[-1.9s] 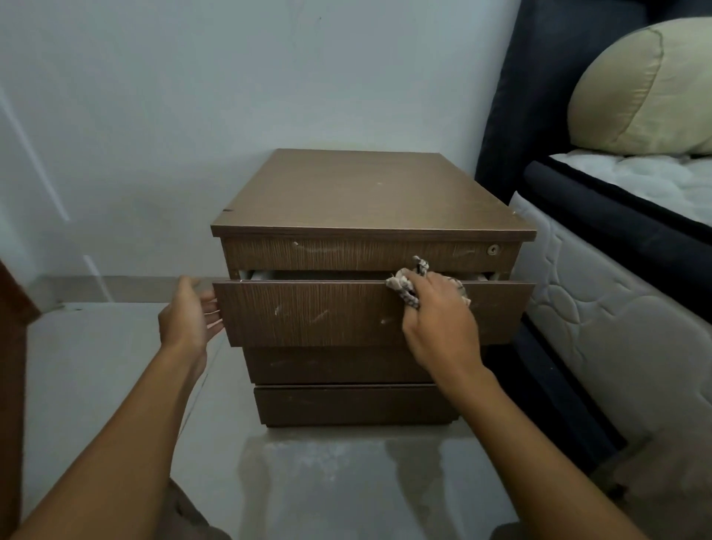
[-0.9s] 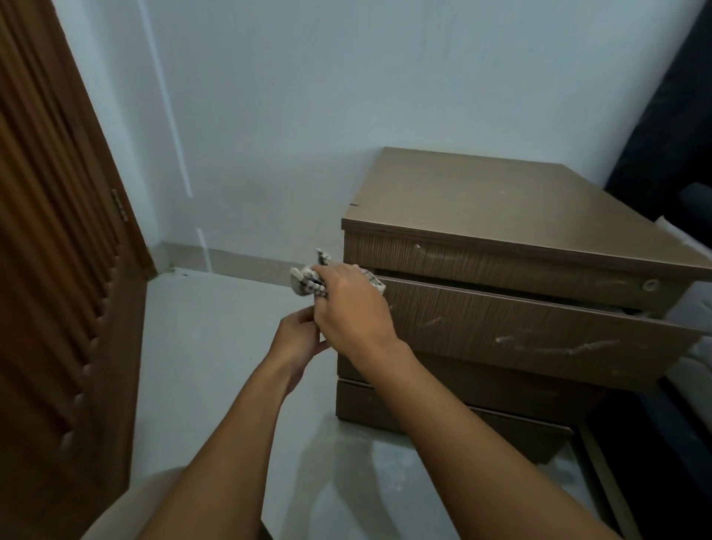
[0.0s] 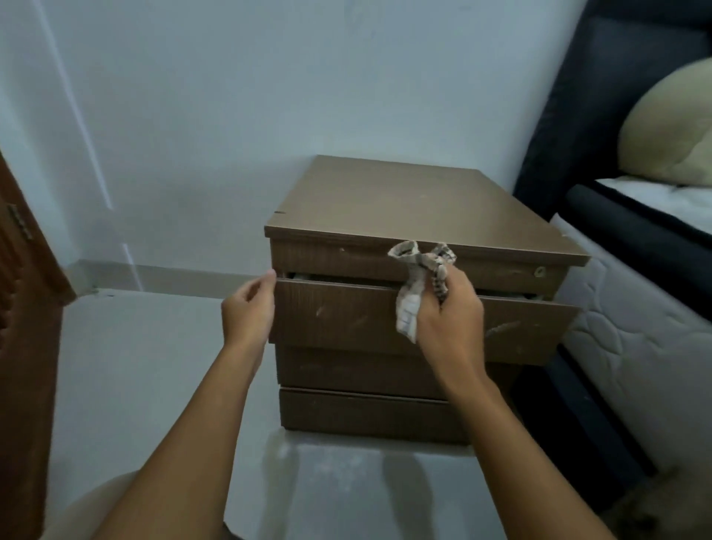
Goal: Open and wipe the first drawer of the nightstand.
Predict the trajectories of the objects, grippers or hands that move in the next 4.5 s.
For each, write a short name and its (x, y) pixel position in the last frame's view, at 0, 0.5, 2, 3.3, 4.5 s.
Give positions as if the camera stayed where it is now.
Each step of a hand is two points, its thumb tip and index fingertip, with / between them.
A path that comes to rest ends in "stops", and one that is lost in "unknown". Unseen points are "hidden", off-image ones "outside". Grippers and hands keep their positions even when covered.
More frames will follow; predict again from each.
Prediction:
checkered cleaning cloth: (417, 284) (546, 280) (539, 280) (339, 258) (268, 299)
brown wooden nightstand drawer: (414, 323) (404, 322) (401, 310) (409, 309) (415, 312)
left hand: (270, 272)/(273, 277) (271, 273)/(269, 277) (277, 263)/(270, 275) (262, 297)/(269, 277) (265, 314)/(279, 312)
right hand: (422, 279)/(417, 265) (558, 280)/(545, 287) (546, 273)/(541, 283) (337, 269)/(350, 245) (289, 286)/(279, 289)

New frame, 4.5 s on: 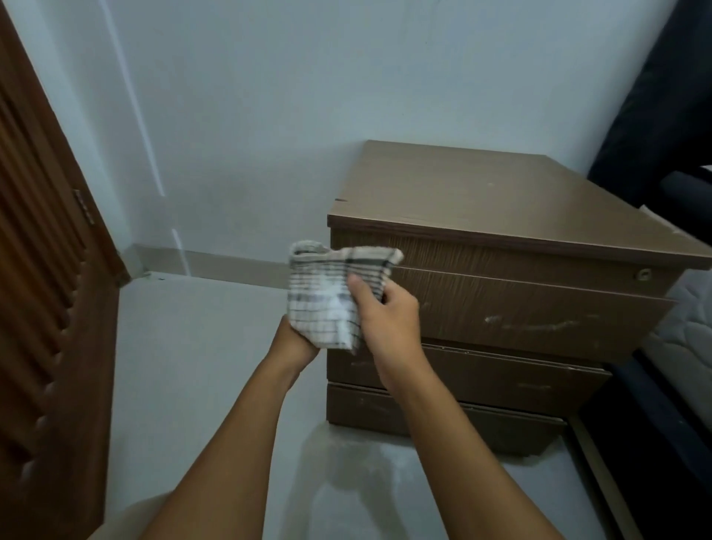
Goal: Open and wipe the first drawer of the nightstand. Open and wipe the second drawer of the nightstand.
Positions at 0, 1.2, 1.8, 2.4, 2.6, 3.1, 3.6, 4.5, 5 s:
checkered cleaning cloth: (332, 294) (650, 335) (566, 321) (449, 306) (403, 299) (318, 321) (335, 302) (365, 382) (481, 401)
brown wooden nightstand drawer: (489, 314) (473, 311) (474, 310) (483, 311) stops
left hand: (323, 308)/(338, 307) (328, 311)/(335, 294) (327, 309)/(331, 292) (317, 299)/(329, 294) (314, 293)/(330, 287) (302, 275)/(324, 269) (301, 263)/(330, 266) (319, 286)/(323, 285) (334, 330)/(343, 347)
right hand: (354, 280)/(343, 283) (628, 333)/(663, 323) (531, 343)/(575, 312) (425, 332)/(459, 292) (392, 331)/(418, 285) (335, 350)/(311, 309) (352, 294)/(341, 265) (383, 383)/(379, 358) (478, 400)/(470, 393)

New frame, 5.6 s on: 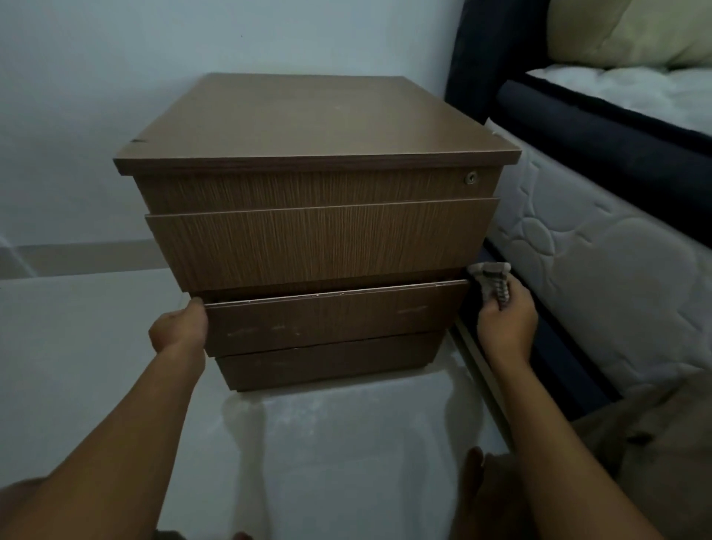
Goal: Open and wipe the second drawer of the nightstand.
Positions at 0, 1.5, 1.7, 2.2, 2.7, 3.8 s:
checkered cleaning cloth: (492, 283) (310, 304) (269, 310) (142, 343) (147, 347) (447, 289)
left hand: (198, 298)/(193, 316) (176, 337)/(187, 317) (179, 351)/(190, 324) (187, 362)/(193, 352) (189, 357)/(193, 343) (189, 309)/(195, 319)
right hand: (493, 296)/(494, 273) (327, 317)/(311, 289) (286, 323)/(270, 293) (161, 342)/(127, 324) (172, 343)/(129, 334) (437, 310)/(431, 281)

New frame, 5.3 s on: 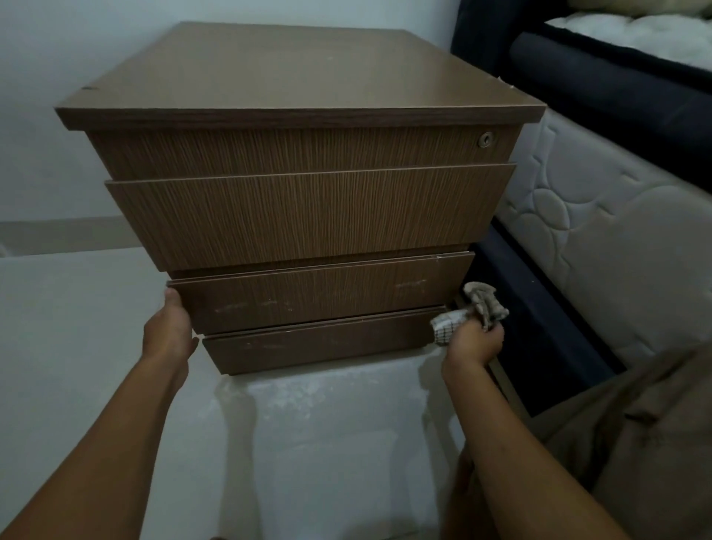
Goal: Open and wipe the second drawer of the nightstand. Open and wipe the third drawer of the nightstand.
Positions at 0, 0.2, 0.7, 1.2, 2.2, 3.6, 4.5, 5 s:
checkered cleaning cloth: (472, 312) (474, 305) (436, 284) (389, 288) (193, 324) (307, 346) (242, 369) (334, 370)
brown wooden nightstand drawer: (325, 343) (325, 343) (325, 343) (325, 343) (325, 343) (325, 343) (325, 343) (307, 339)
left hand: (164, 285)/(174, 298) (169, 291)/(176, 295) (170, 295)/(176, 294) (171, 296)/(181, 288) (146, 285)/(178, 297) (161, 295)/(185, 300) (157, 318)/(176, 318) (204, 337)/(207, 338)
right hand: (472, 316)/(482, 311) (476, 302)/(486, 302) (412, 297)/(446, 281) (367, 310)/(402, 286) (200, 352)/(201, 313) (316, 351)/(319, 346) (255, 358)/(244, 363) (335, 367)/(329, 364)

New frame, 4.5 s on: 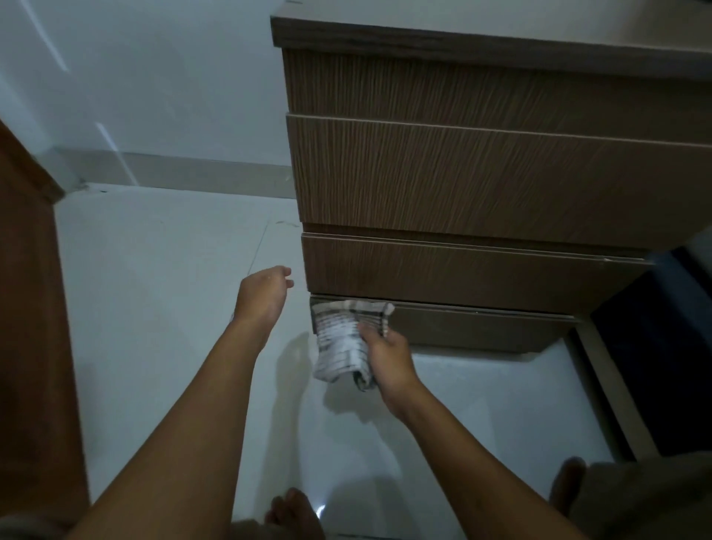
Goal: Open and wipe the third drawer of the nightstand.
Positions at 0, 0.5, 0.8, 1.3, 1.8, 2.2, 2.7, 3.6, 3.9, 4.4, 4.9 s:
checkered cleaning cloth: (347, 336) (441, 359) (507, 365) (630, 322) (511, 327) (452, 325) (368, 320) (326, 328) (405, 348) (328, 318) (396, 383)
brown wooden nightstand drawer: (443, 330) (432, 322) (451, 325) (449, 340) (447, 342) (433, 340) (442, 339) (441, 342) (444, 341) (443, 339) (449, 340)
left hand: (278, 268)/(292, 271) (312, 295)/(312, 296) (315, 296)/(307, 305) (309, 314)/(304, 315) (310, 312)/(307, 316) (300, 320)/(308, 315) (282, 320)/(311, 316) (290, 333)/(309, 329) (314, 314)/(311, 319) (284, 327)/(309, 322) (314, 317)/(309, 320)
right hand: (362, 327)/(349, 330) (444, 356)/(434, 351) (510, 363)/(506, 357) (618, 339)/(624, 321) (517, 357)/(512, 324) (455, 352)/(452, 317) (372, 343)/(372, 306) (336, 318)/(323, 313) (407, 350)/(400, 338) (334, 339)/(322, 304) (407, 377)/(402, 363)

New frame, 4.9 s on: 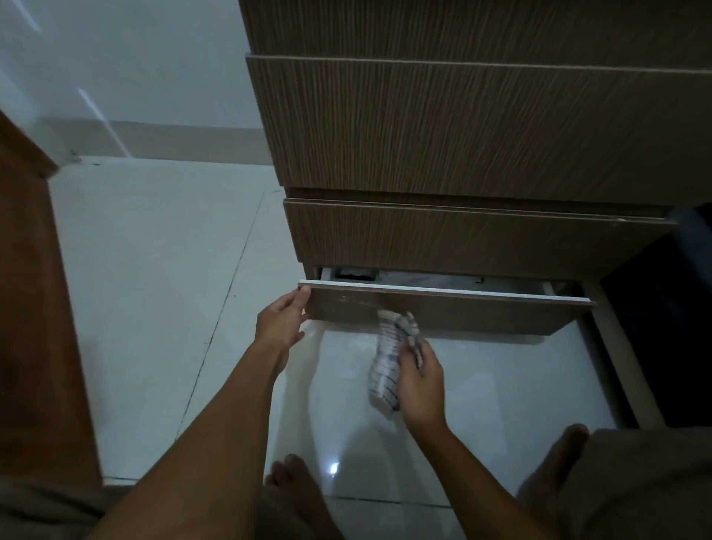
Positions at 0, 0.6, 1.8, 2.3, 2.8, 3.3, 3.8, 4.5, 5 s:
checkered cleaning cloth: (392, 354) (522, 353) (475, 297) (390, 294) (314, 299) (350, 348) (318, 303) (280, 285) (326, 241)
brown wooden nightstand drawer: (443, 311) (429, 296) (427, 296) (441, 298) (439, 297) (443, 296) (446, 296) (461, 298) (461, 298)
left hand: (306, 289)/(303, 292) (311, 273)/(306, 278) (307, 271)/(301, 277) (302, 266)/(301, 271) (299, 265)/(310, 269) (301, 269)/(306, 270) (297, 267)/(313, 269) (259, 287)/(275, 301) (291, 223)/(321, 232)
right hand: (403, 348)/(398, 334) (533, 354)/(538, 347) (443, 309)/(485, 297) (369, 310)/(400, 288) (304, 321)/(316, 287) (357, 351)/(357, 336) (320, 305)/(317, 292) (289, 294)/(282, 272) (327, 220)/(310, 204)

